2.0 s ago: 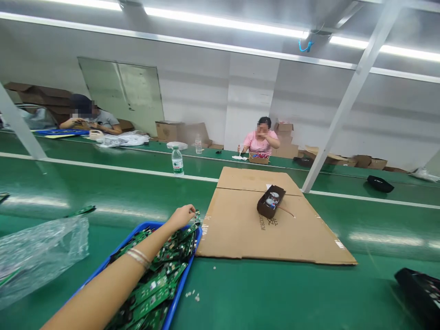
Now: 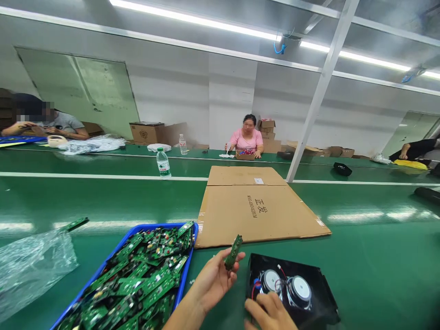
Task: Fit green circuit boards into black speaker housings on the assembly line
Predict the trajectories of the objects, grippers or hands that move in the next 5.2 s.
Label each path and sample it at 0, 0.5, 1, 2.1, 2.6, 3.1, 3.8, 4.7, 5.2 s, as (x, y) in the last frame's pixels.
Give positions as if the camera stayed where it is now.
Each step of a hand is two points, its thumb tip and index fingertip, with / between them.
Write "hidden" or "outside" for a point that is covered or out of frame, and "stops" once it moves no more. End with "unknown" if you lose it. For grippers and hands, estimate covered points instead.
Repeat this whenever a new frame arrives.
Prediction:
green circuit board: (233, 253) (253, 280) (254, 283) (259, 289) (258, 282) (269, 285) (286, 290) (279, 270) (282, 274)
left hand: (232, 251)/(236, 252) (249, 284)/(250, 279) (258, 288)/(255, 268) (263, 311)/(266, 282) (255, 296)/(261, 273) unknown
right hand: (253, 311)/(242, 320) (269, 277)/(264, 276) (263, 290)/(259, 297) (268, 296)/(261, 301) (284, 278)/(277, 275) (283, 290)/(279, 292) (291, 276)/(285, 273) (287, 277)/(280, 280) (288, 277)/(286, 289)

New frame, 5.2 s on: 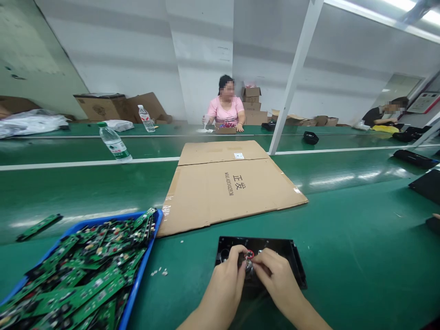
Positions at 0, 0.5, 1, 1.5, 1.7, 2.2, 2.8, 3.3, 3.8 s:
left hand: (243, 259)/(249, 254) (245, 265)/(255, 257) (247, 266)/(253, 254) (247, 268)/(257, 266) (245, 270)/(256, 268) (241, 258)/(246, 245) (243, 260)/(248, 250) (245, 267)/(257, 256) (245, 269)/(260, 260)
right hand: (255, 259)/(252, 270) (258, 264)/(255, 275) (254, 266)/(253, 276) (252, 264)/(248, 259) (256, 265)/(247, 263) (264, 266)/(259, 248) (257, 259)/(252, 263) (257, 260)/(254, 269) (257, 263)/(249, 267)

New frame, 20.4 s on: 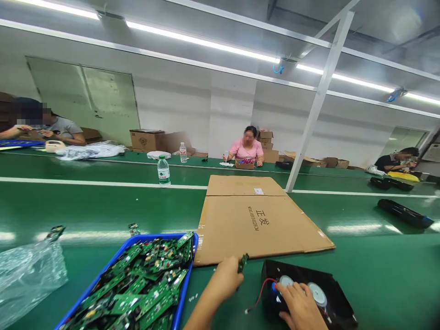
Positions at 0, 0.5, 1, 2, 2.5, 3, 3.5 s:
green circuit board: hidden (254, 263) (264, 285) (277, 298) (258, 286) (268, 290) (277, 294)
right hand: (281, 303)/(271, 284) (282, 285)/(275, 274) (275, 294)/(267, 296) (282, 288)/(281, 312) (305, 278)/(292, 279) (304, 286)/(293, 280) (305, 299)/(293, 298)

